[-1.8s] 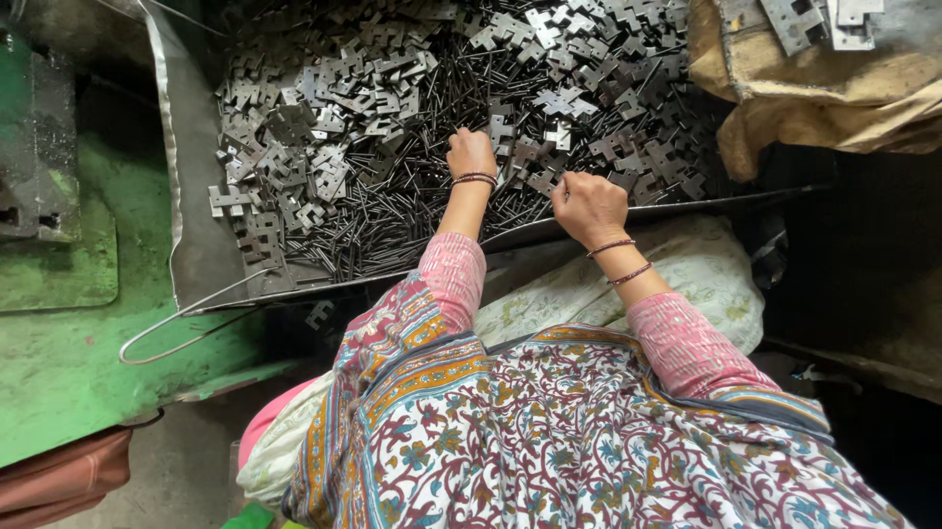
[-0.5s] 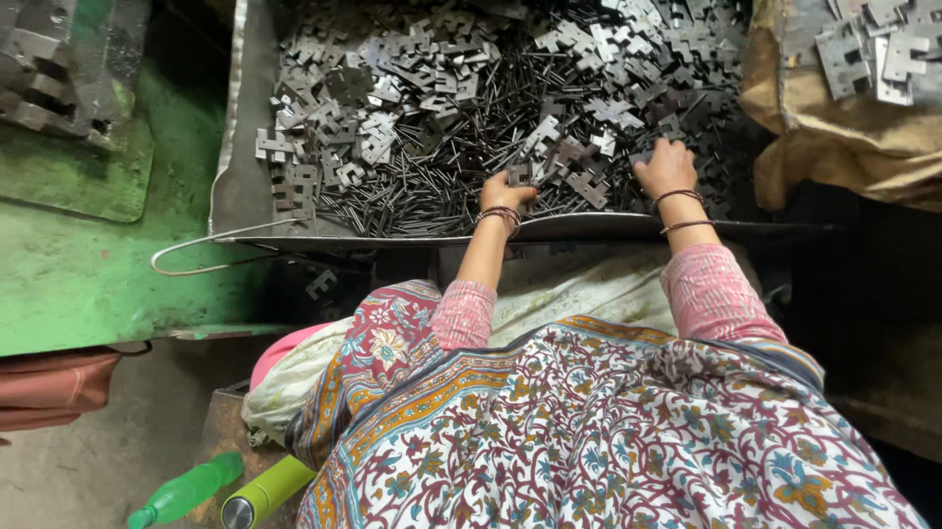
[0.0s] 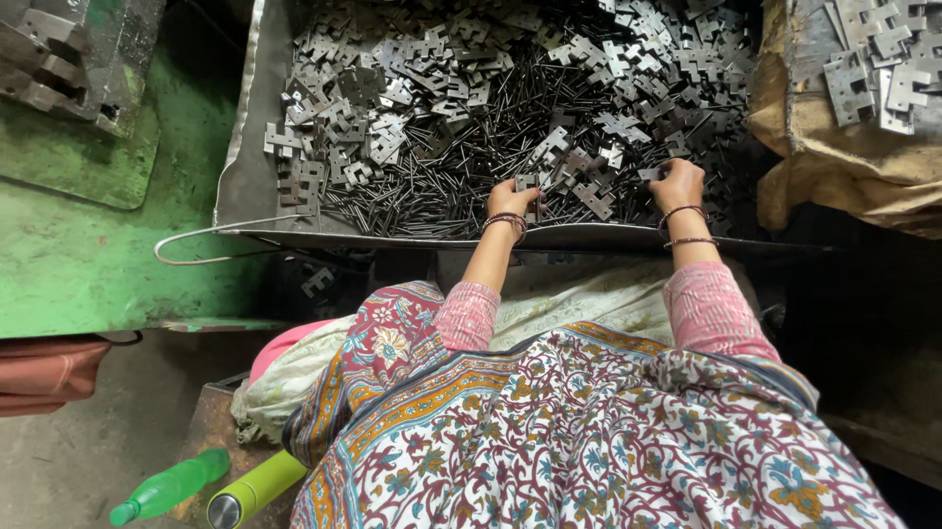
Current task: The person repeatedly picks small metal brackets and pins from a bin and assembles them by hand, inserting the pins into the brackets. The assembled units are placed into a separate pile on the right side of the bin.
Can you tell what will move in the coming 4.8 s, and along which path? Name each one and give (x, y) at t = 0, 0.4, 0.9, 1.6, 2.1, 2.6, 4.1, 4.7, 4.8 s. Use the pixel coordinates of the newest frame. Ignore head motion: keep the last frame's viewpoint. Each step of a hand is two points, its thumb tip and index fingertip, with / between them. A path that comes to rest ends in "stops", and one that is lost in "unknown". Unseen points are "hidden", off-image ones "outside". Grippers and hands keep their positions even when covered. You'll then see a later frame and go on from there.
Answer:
notched steel hinge leaf: (527, 182) (536, 192) (528, 182) (528, 170) (527, 172) (544, 164) hidden hidden hidden
notched steel hinge leaf: (652, 173) (552, 191) (545, 200) (536, 181) (538, 184) (554, 174) hidden hidden hidden
left hand: (538, 189)/(537, 182) (526, 169)/(534, 187) (528, 179)/(534, 180) (526, 171)/(533, 168) (524, 176)/(530, 170) (519, 163)/(528, 156) (532, 168)/(532, 166) (406, 145)/(394, 128) (404, 145)/(392, 129)
right hand: (651, 180)/(660, 164) (564, 203)/(556, 172) (546, 209)/(537, 185) (536, 200)/(547, 182) (541, 196)/(542, 183) (559, 185)/(560, 166) (579, 174)/(579, 167) (582, 188)/(587, 200) (581, 188)/(585, 200)

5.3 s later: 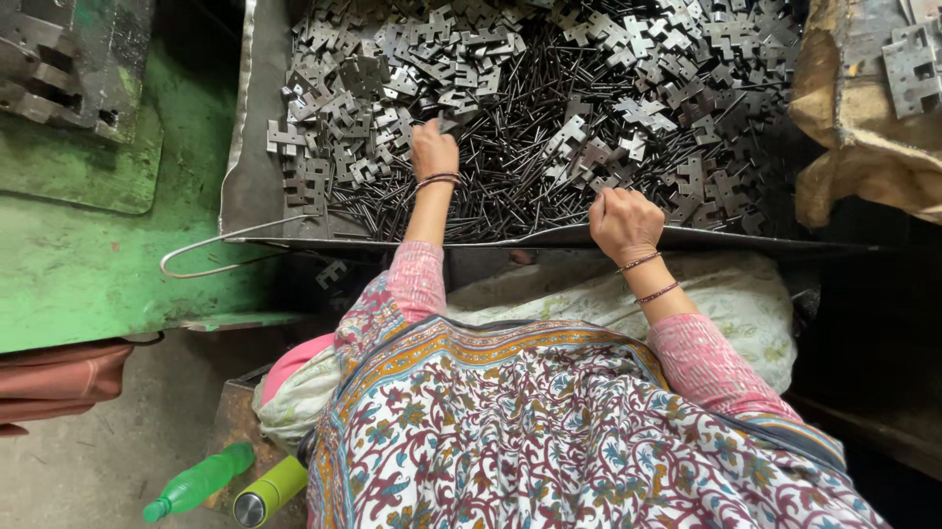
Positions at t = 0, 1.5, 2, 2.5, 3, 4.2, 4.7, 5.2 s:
notched steel hinge leaf: (443, 125) (496, 113) (494, 121) (517, 155) (551, 186) (539, 187) stops
left hand: (442, 136)/(436, 124) (503, 133)/(497, 113) (495, 134)/(489, 126) (530, 159)/(520, 148) (539, 169)/(541, 165) (531, 178)/(536, 167) (529, 178)/(531, 165) (529, 177)/(530, 161)
right hand: (600, 194)/(603, 204) (658, 499)/(615, 428) (631, 476)/(584, 432) (618, 200)/(612, 179) (584, 196)/(590, 195) (602, 167)/(609, 153) (576, 170)/(590, 154) (573, 140)/(560, 122)

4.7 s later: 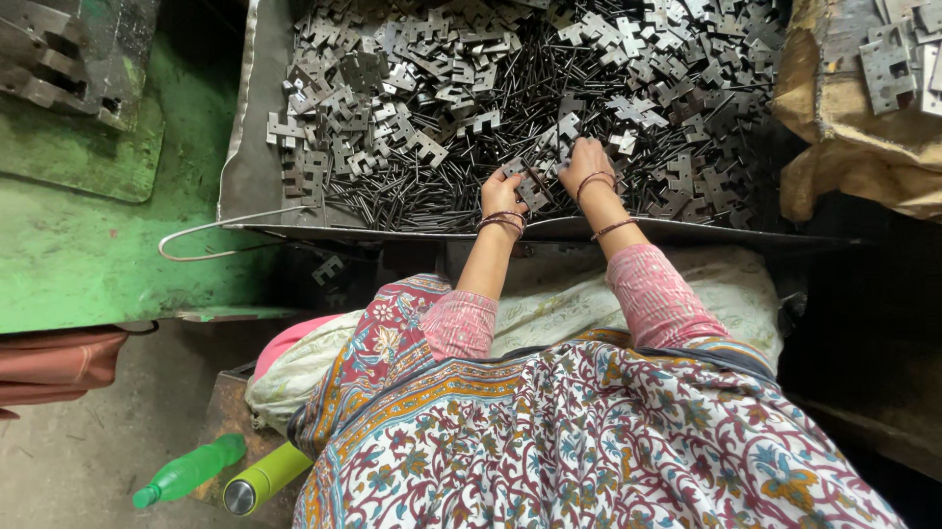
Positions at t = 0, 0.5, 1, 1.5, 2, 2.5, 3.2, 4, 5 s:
notched steel hinge leaf: (524, 182) (523, 180) (522, 179) (538, 178) (539, 180) (536, 176) (540, 176) (542, 177) (562, 176)
notched steel hinge leaf: hidden (569, 101) (567, 103) (558, 172) (550, 194) (548, 191) (545, 195) (547, 194) (568, 180)
thin steel pin: (534, 176) (531, 171) (529, 170) hidden hidden hidden (525, 158) (532, 158) hidden
left hand: (518, 175)/(520, 162) (517, 173)/(519, 158) (516, 171)/(517, 157) (527, 169)/(534, 158) (539, 176)/(540, 162) (537, 175)/(540, 162) (535, 171)/(535, 157) (534, 176)/(535, 156) (551, 196)/(571, 184)
right hand: (565, 168)/(578, 153) (562, 138)/(549, 120) (552, 135)/(561, 114) (563, 191)/(541, 146) (556, 209)/(521, 164) (555, 184)/(556, 165) (552, 189)/(551, 155) (561, 185)/(557, 159) (563, 186)/(553, 177)

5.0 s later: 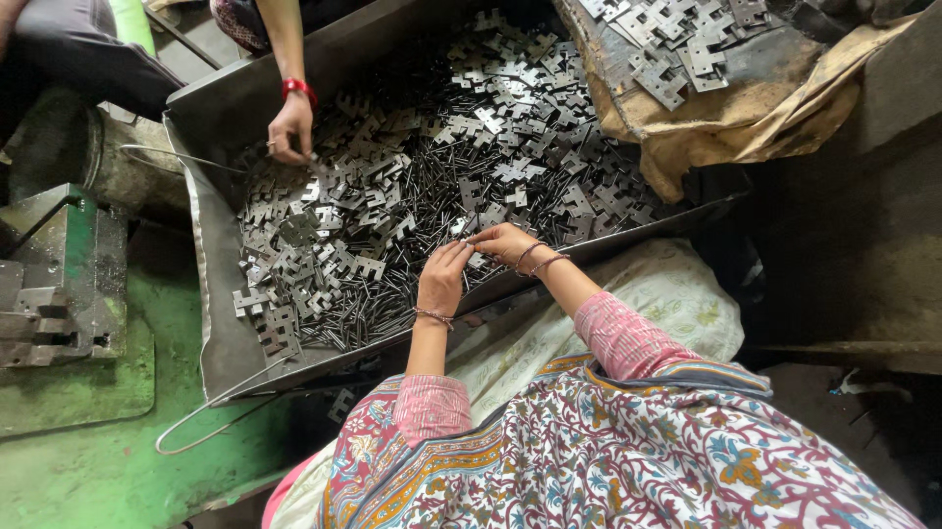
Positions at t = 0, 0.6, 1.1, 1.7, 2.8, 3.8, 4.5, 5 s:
notched steel hinge leaf: (467, 241) (520, 195) hidden hidden hidden hidden hidden hidden
notched steel hinge leaf: (473, 242) (525, 198) hidden hidden hidden hidden hidden hidden
right hand: (476, 248)/(467, 245) (529, 206)/(524, 197) (669, 88)/(678, 67) (661, 77)/(670, 68) (670, 77)/(671, 46) (661, 86)/(673, 59) (664, 79)/(673, 46) (674, 73)/(674, 70)

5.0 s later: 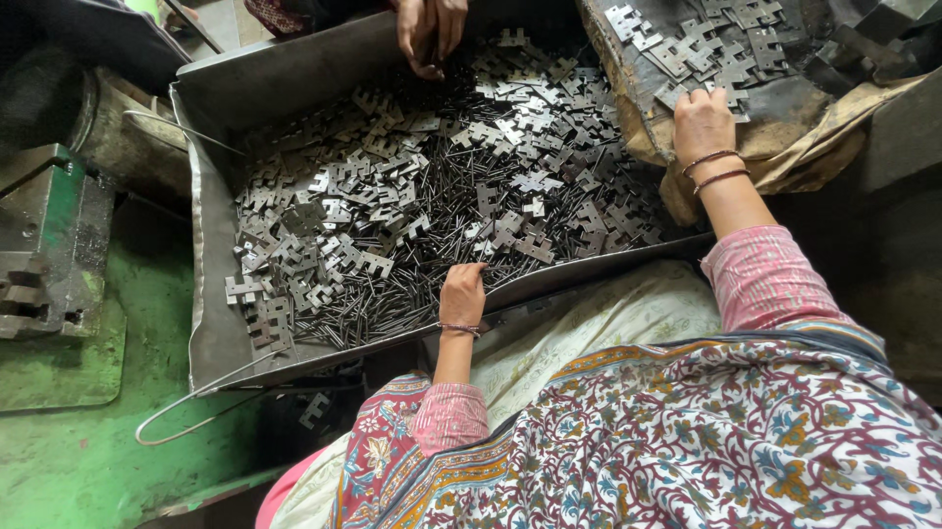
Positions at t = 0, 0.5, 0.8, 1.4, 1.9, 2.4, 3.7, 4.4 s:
notched steel hinge leaf: hidden hidden hidden (481, 248) (481, 258) (487, 263) (565, 179) (554, 215)
notched steel hinge leaf: hidden hidden hidden (485, 250) (485, 260) (494, 265) (571, 198) (563, 215)
right hand: (686, 113)/(687, 110) (684, 94)/(685, 93) (681, 92)/(681, 89) (487, 268)/(483, 261) (494, 266)/(491, 264) (500, 267)/(496, 259) (580, 191)/(576, 179) (581, 217)/(571, 206)

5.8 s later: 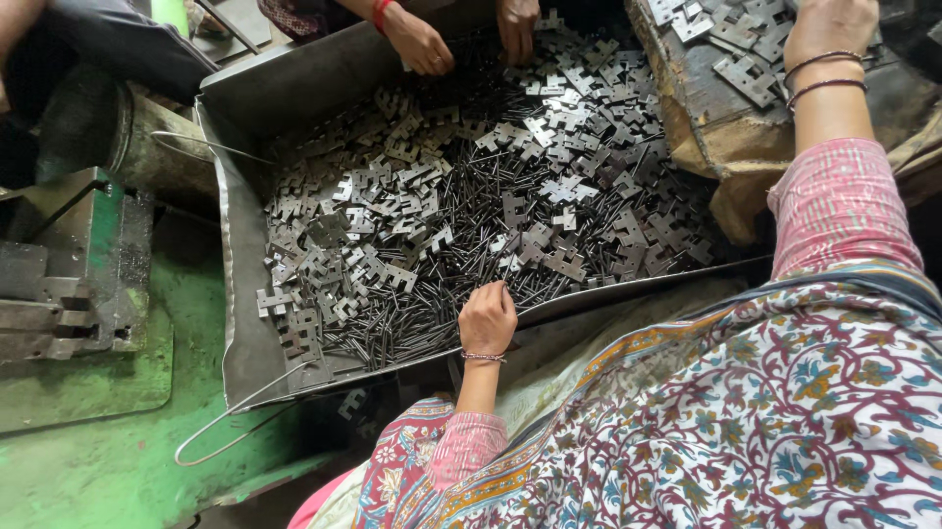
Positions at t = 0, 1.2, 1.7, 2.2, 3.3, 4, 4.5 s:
notched steel hinge leaf: hidden hidden hidden (364, 265) (484, 230) (470, 246) (460, 257)
left hand: (504, 287)/(503, 283) (504, 293)/(504, 287) (405, 269)/(396, 266) (398, 278)/(369, 271) (481, 235)/(481, 230) (494, 241)/(494, 240) (455, 243)/(461, 246)

